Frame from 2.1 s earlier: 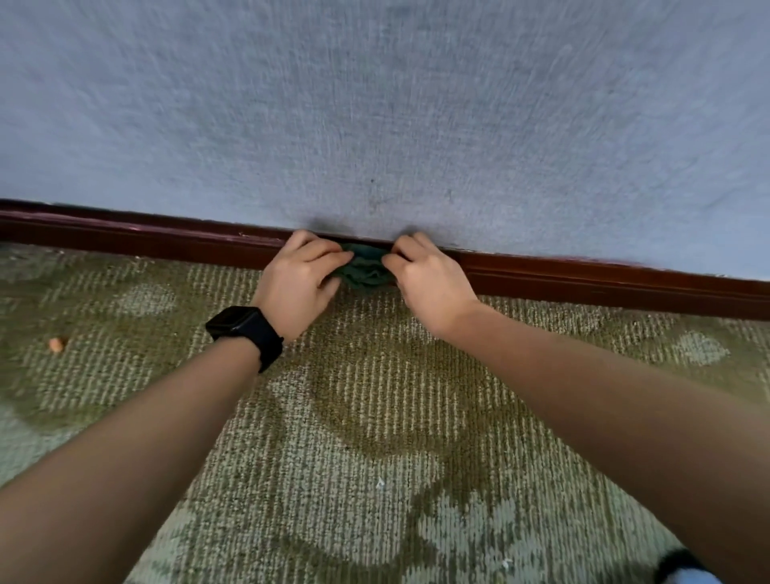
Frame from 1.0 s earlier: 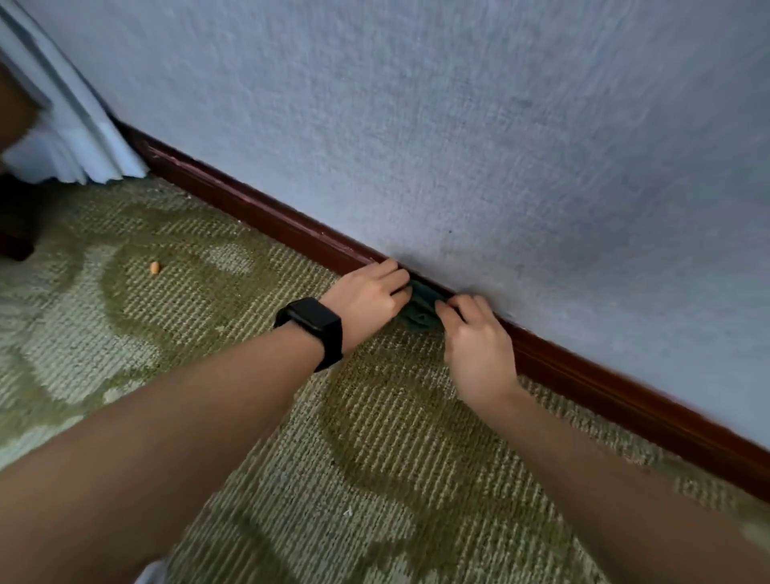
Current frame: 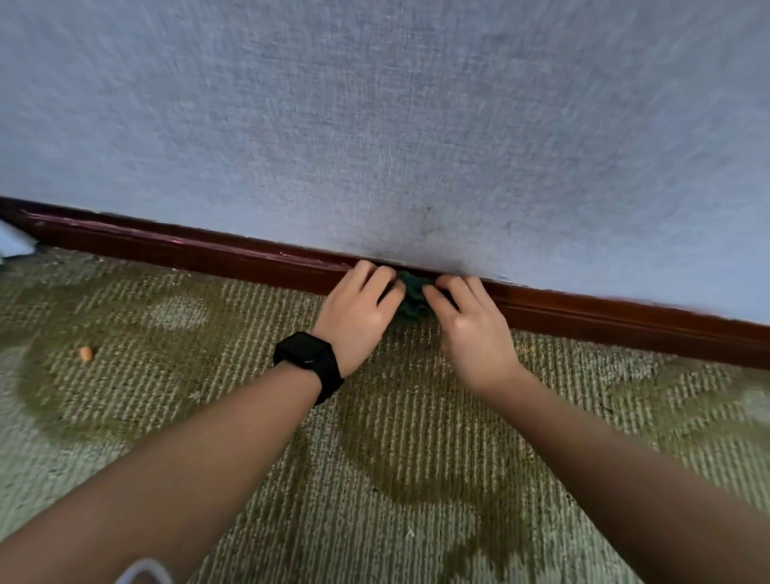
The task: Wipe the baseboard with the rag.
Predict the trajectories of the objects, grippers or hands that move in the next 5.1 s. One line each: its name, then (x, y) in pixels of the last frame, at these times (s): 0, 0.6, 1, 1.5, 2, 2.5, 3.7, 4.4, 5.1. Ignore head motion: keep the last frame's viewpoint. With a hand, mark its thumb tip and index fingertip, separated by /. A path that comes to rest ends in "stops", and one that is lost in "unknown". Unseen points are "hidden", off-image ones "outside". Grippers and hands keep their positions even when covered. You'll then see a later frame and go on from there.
dark green rag: (413, 295) (376, 287) (372, 289) (387, 289) (401, 294) (382, 292) (326, 279) (294, 273) (266, 278)
left hand: (378, 292)/(386, 286) (337, 287)/(352, 277) (332, 289)/(349, 276) (347, 290)/(363, 284) (366, 297)/(375, 287) (351, 287)/(363, 278) (294, 280)/(308, 268) (268, 264)/(278, 259) (234, 273)/(255, 265)
right hand: (457, 326)/(441, 291) (422, 321)/(408, 284) (417, 323)/(401, 283) (429, 323)/(414, 282) (448, 335)/(433, 290) (418, 301)/(410, 282) (367, 297)/(360, 270) (330, 288)/(323, 265) (296, 285)/(291, 269)

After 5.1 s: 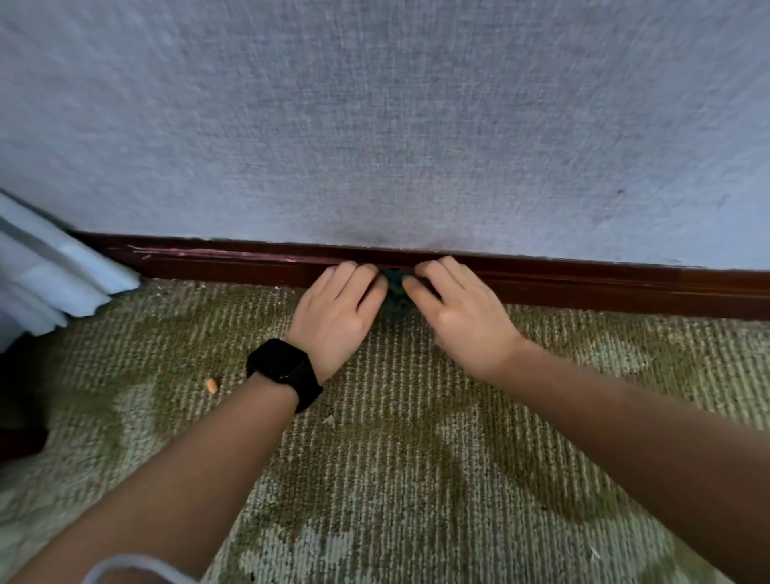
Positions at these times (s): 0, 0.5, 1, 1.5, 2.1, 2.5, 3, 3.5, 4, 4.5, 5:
dark green rag: (395, 290) (356, 278) (398, 281) (343, 278) (344, 283) (343, 280) (311, 276) (370, 281) (302, 273) (296, 275) (234, 274)
left hand: (364, 289)/(375, 277) (324, 273)/(337, 262) (363, 276)/(374, 265) (309, 278)/(321, 266) (309, 278)/(322, 268) (308, 284)/(320, 266) (274, 282)/(291, 264) (336, 262)/(350, 267) (262, 280)/(281, 259) (264, 272)/(279, 262) (198, 281)/(218, 257)
right hand: (434, 296)/(417, 277) (394, 278)/(381, 269) (448, 293)/(429, 268) (391, 285)/(371, 264) (382, 282)/(371, 269) (402, 302)/(375, 268) (357, 290)/(341, 262) (413, 284)/(400, 269) (354, 289)/(334, 263) (329, 284)/(328, 268) (268, 275)/(241, 243)

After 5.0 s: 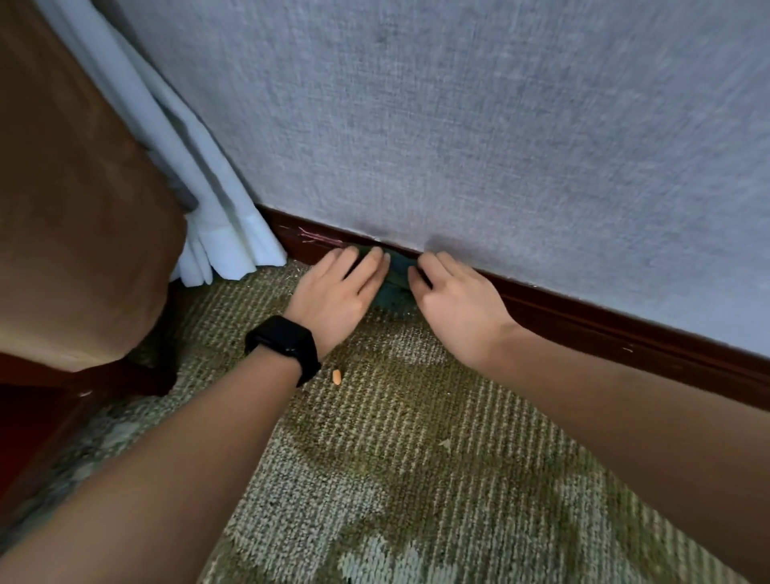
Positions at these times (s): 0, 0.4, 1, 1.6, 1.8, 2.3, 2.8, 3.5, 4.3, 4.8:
dark green rag: (396, 279) (362, 270) (308, 253) (385, 271) (428, 286) (420, 290) (325, 261) (359, 280) (336, 263) (324, 261)
left hand: (365, 278)/(380, 259) (332, 269)/(345, 251) (278, 261)/(284, 248) (355, 291)/(359, 279) (399, 299)/(399, 296) (393, 306)/(397, 279) (293, 286)/(302, 250) (330, 304)/(340, 268) (324, 275)/(320, 256) (306, 257)/(307, 252)
right hand: (430, 288)/(409, 252) (392, 284)/(374, 260) (325, 249)/(318, 238) (417, 283)/(395, 262) (458, 295)/(434, 268) (451, 296)/(431, 274) (346, 258)/(333, 245) (404, 311)/(390, 288) (371, 274)/(356, 256) (363, 291)/(358, 284)

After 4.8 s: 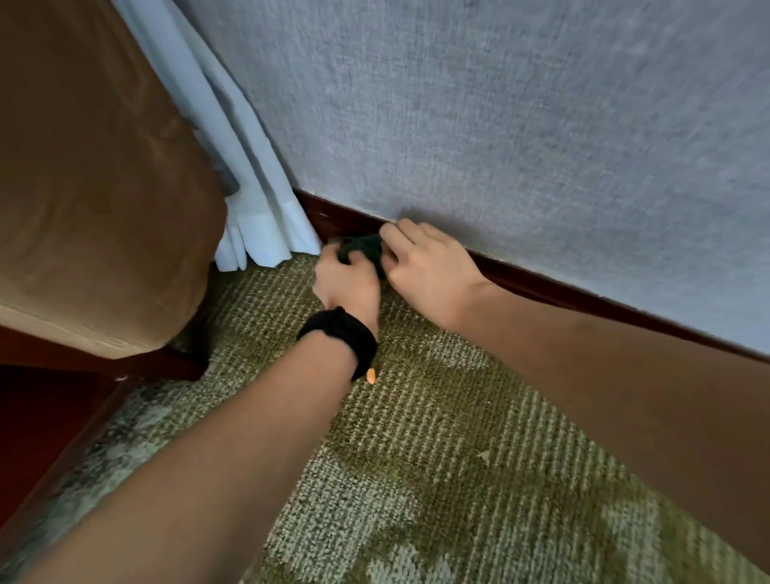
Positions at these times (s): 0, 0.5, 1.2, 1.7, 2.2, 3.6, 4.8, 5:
dark green rag: (365, 253) (344, 231) (348, 228) (354, 233) (375, 240) (343, 230) (686, 383) (685, 405)
left hand: (346, 247)/(345, 242) (327, 235)/(319, 211) (344, 245)/(324, 216) (348, 249)/(328, 210) (368, 259)/(351, 222) (334, 243)/(328, 228) (636, 364)/(634, 356) (658, 381)/(630, 379)
right hand: (404, 287)/(399, 280) (388, 262)/(380, 255) (401, 264)/(380, 217) (404, 269)/(391, 231) (437, 286)/(415, 242) (383, 251)/(369, 229) (740, 433)/(739, 390) (728, 444)/(722, 410)

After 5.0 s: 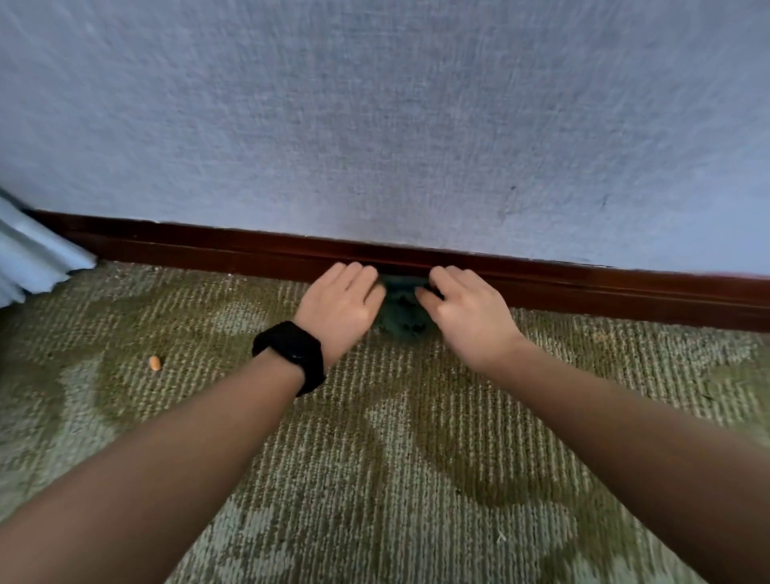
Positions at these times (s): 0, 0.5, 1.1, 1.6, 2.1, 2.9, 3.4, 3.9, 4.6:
dark green rag: (403, 306) (429, 304) (432, 276) (485, 300) (405, 281) (430, 283) (556, 298) (426, 282) (329, 269)
left hand: (362, 291)/(359, 298) (392, 279)/(387, 296) (390, 277)/(398, 268) (448, 312)/(454, 307) (365, 290)/(371, 278) (398, 306)/(408, 293) (531, 308)/(534, 306) (399, 292)/(402, 290) (310, 281)/(306, 275)
right hand: (450, 328)/(434, 301) (466, 289)/(466, 290) (491, 295)/(469, 268) (540, 309)/(518, 286) (460, 318)/(440, 285) (487, 308)/(463, 272) (610, 310)/(580, 286) (485, 314)/(463, 279) (378, 291)/(358, 262)

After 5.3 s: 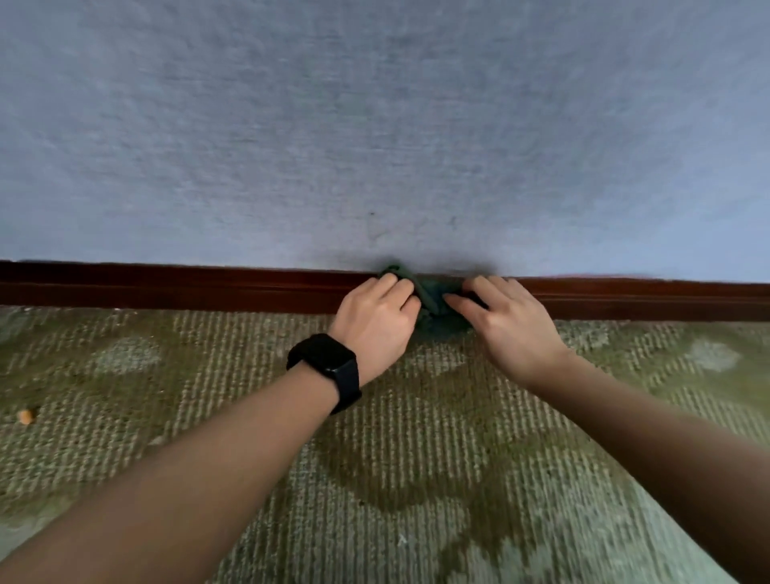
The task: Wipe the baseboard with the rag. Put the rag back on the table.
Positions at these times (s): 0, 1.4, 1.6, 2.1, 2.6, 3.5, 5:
dark green rag: (433, 303) (509, 305) (517, 306) (609, 307) (655, 302) (612, 307) (657, 342)
left hand: (400, 332)/(402, 319) (479, 365)/(478, 319) (493, 350)/(488, 317) (574, 368)/(576, 315) (616, 361)/(627, 319) (567, 340)/(582, 310) (663, 320)/(667, 320)
right hand: (475, 311)/(457, 297) (556, 315)/(535, 296) (569, 317)/(542, 293) (655, 323)/(634, 291) (700, 312)/(677, 291) (668, 315)/(639, 294) (709, 334)/(689, 294)

